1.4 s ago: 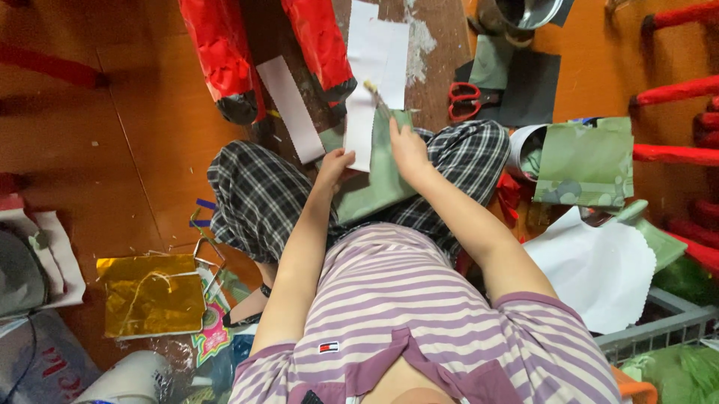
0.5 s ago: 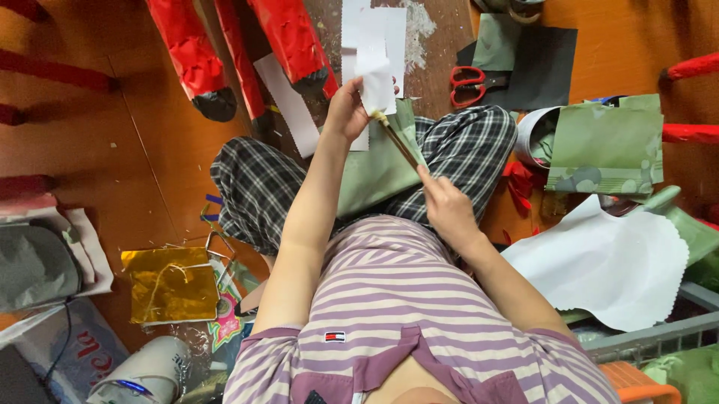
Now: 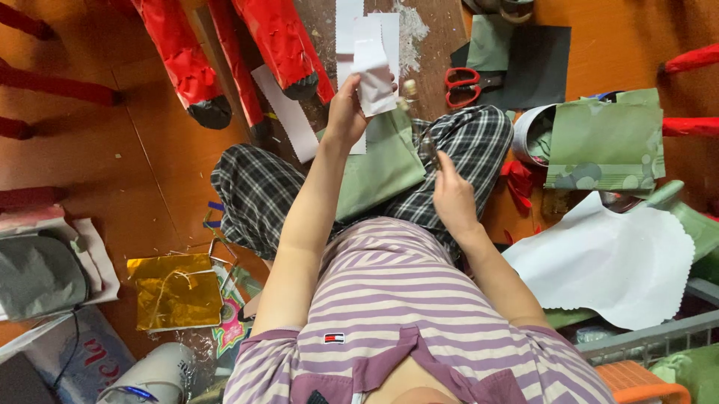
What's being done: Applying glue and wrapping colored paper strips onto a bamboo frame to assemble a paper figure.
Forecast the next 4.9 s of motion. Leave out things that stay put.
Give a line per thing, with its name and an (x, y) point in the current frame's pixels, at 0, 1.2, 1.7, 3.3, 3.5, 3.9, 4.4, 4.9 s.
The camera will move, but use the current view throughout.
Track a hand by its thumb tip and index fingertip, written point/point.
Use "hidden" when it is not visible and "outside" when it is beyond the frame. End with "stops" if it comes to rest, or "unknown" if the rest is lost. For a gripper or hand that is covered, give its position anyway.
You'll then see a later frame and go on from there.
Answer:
wooden glue brush: (424, 129) outside (520, 19) stops
red and white paper strip: (373, 70) (379, 85) (414, 74) (386, 46) (385, 13) (265, 41) (277, 30) (301, 58)
left hand: (358, 77)/(370, 71) (376, 90)/(371, 72) (337, 95)/(353, 83) (323, 63)/(363, 47) (327, 58)/(293, 27) (282, 38)/(293, 12) (313, 41)/(330, 55) (281, 45)/(291, 25)
right hand: (440, 175)/(440, 151) (483, 32)/(499, 1) (449, 73)/(452, 64) (397, 52)/(391, 39) outside outside (260, 7)/(277, 25) (315, 75)/(272, 43)

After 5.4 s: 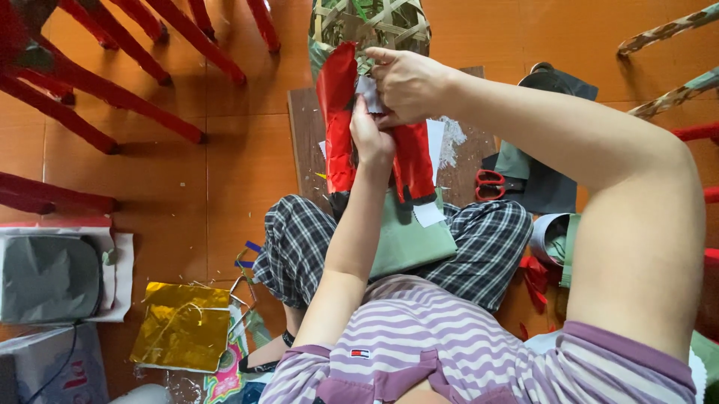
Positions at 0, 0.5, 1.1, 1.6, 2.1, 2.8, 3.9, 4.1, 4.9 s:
bamboo figure frame with red legs: (368, 62) (368, 62) (365, 61) (370, 54) (369, 58) (369, 60) (385, 84) (386, 83) (364, 69)
red and white paper strip: (368, 92) (367, 86) (411, 52) (407, 54) (405, 55) (404, 58) (416, 63) (418, 63) hidden
left hand: (359, 97)/(375, 85) (376, 83)/(376, 72) (411, 91)/(407, 47) (420, 93)/(411, 54) (419, 97)/(415, 58) (418, 102)/(395, 58) (346, 144)/(347, 124) (355, 152)/(347, 126) (329, 125)/(328, 104)
right hand: (377, 121)/(406, 100) (413, 53)/(390, 47) (422, 38)/(424, 45) (432, 29)/(428, 40) (440, 39)/(442, 30) (415, 42)/(415, 40) (409, 42)/(415, 54) (425, 78)/(454, 45) (427, 87)/(417, 79)

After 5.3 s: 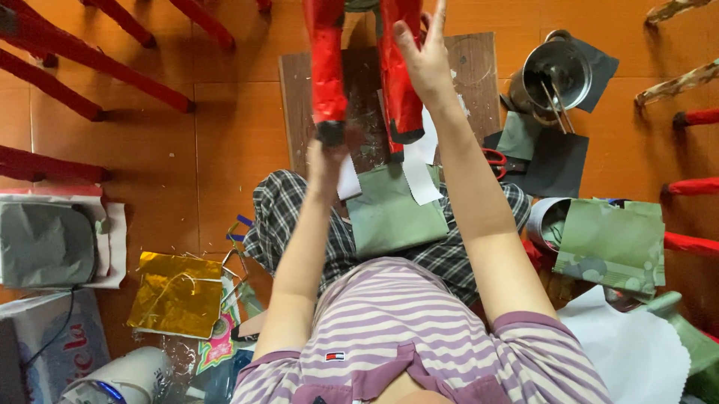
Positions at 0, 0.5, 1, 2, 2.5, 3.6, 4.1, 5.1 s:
wooden glue brush: (556, 103) (556, 103) (556, 103) (556, 103) (556, 103) (556, 103) (540, 85) (360, 150)
bamboo figure frame with red legs: (362, 28) (342, 45) (341, 61) (299, 98) stops
red and white paper strip: (417, 163) (417, 163) (417, 163) (425, 140) (421, 117) (425, 154) (344, 143) (344, 161)
folded bundle of red and white paper strips: (347, 174) (347, 174) (347, 174) (343, 144) (324, 150) stops
left hand: (313, 119)/(342, 117) (368, 113)/(364, 88) (343, 123)/(349, 103) (351, 174)/(338, 168) (384, 186)/(384, 179) (387, 200)/(386, 193) (350, 169)/(342, 176) (358, 192)/(354, 189)
right hand: (398, 31)/outside (373, 33)/(400, 7) (400, 50)/(399, 34) (410, 154)/(414, 139) (436, 168)/(442, 166) (476, 133)/(472, 116) (540, 109)/(549, 106) (393, 180)/(380, 161)

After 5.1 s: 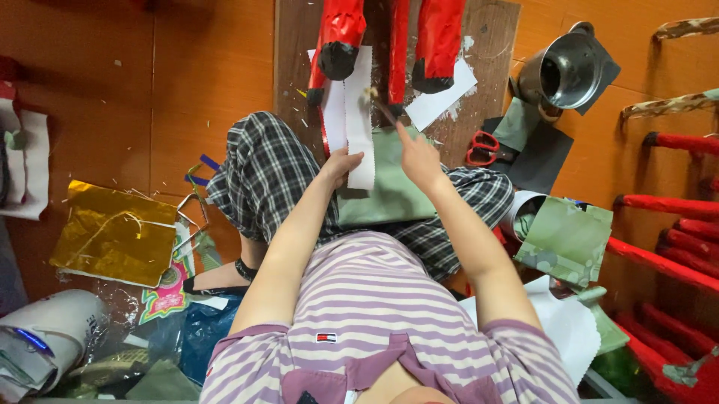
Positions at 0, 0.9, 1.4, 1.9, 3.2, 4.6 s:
wooden glue brush: (385, 110) (372, 149) (410, 162) (403, 136) (396, 89) (559, 107)
red and white paper strip: (359, 118) (355, 93) (359, 94) (352, 101) (349, 124) outside
left hand: (363, 153)/(358, 148) (348, 130)/(353, 130) (351, 102)/(363, 107) (344, 135)/(354, 138) (342, 157)/(349, 160) outside
right hand: (408, 150)/(399, 126) (391, 200)/(386, 180) (413, 210)/(411, 192) (413, 182)/(416, 176) (408, 131)/(410, 121) outside

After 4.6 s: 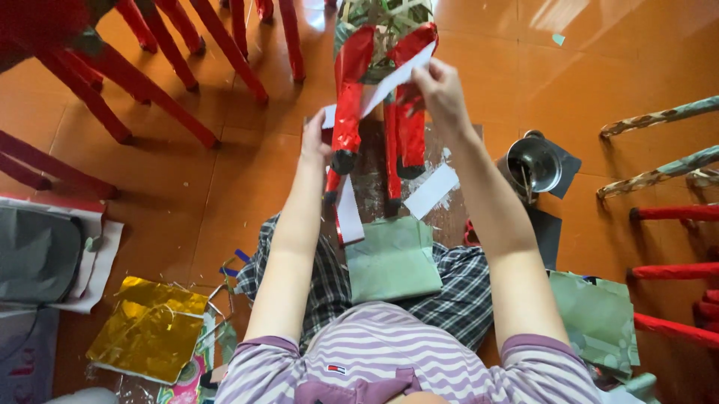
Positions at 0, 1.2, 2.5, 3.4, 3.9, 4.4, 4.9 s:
bamboo figure frame with red legs: (382, 62) (382, 62) (395, 50) (394, 59) (396, 55) (399, 48) (400, 54)
red and white paper strip: (384, 85) (403, 62) (363, 34) (363, 47) (362, 46) (365, 48) (367, 54)
left hand: (323, 110)/(336, 108) (383, 65)/(386, 56) (343, 38)/(345, 38) (339, 48)/(339, 46) (337, 45)/(343, 28) (349, 28)/(349, 22) (345, 28)/(341, 23)
right hand: (411, 73)/(404, 78) (417, 65)/(419, 81) (390, 59)/(402, 16) (385, 64)/(392, 18) (384, 62)/(392, 15) (383, 61)/(391, 15) (383, 69)/(390, 19)

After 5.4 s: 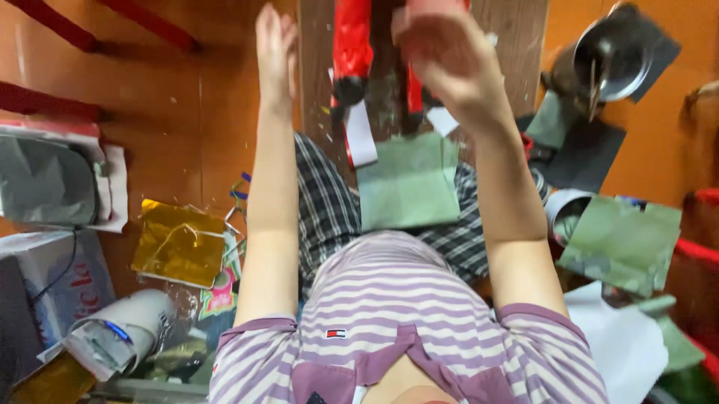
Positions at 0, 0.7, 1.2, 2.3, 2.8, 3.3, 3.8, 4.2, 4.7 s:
bamboo figure frame with red legs: (388, 34) (434, 43) (366, 19) (380, 44) (373, 42) (358, 36) stops
folded bundle of red and white paper strips: (358, 129) (358, 129) (358, 129) (361, 120) (360, 112) (387, 160) (401, 151) (430, 151) (605, 160)
left hand: (278, 24)/(278, 8) (346, 127)/(337, 116) (331, 67)/(318, 29) (305, 89)/(324, 62) (289, 86)/(322, 75) (385, 136)/(399, 136) (409, 137)/(403, 137) (388, 137)/(388, 131) (365, 133)/(372, 130)
right hand: (411, 58)/(411, 19) (502, 60)/(489, 23) (407, 74)/(420, 29) (368, 140)/(382, 130) (375, 143)/(374, 138) (398, 172)/(397, 163) (412, 156)/(418, 157) (491, 157)/(496, 154) (618, 195)/(647, 160)

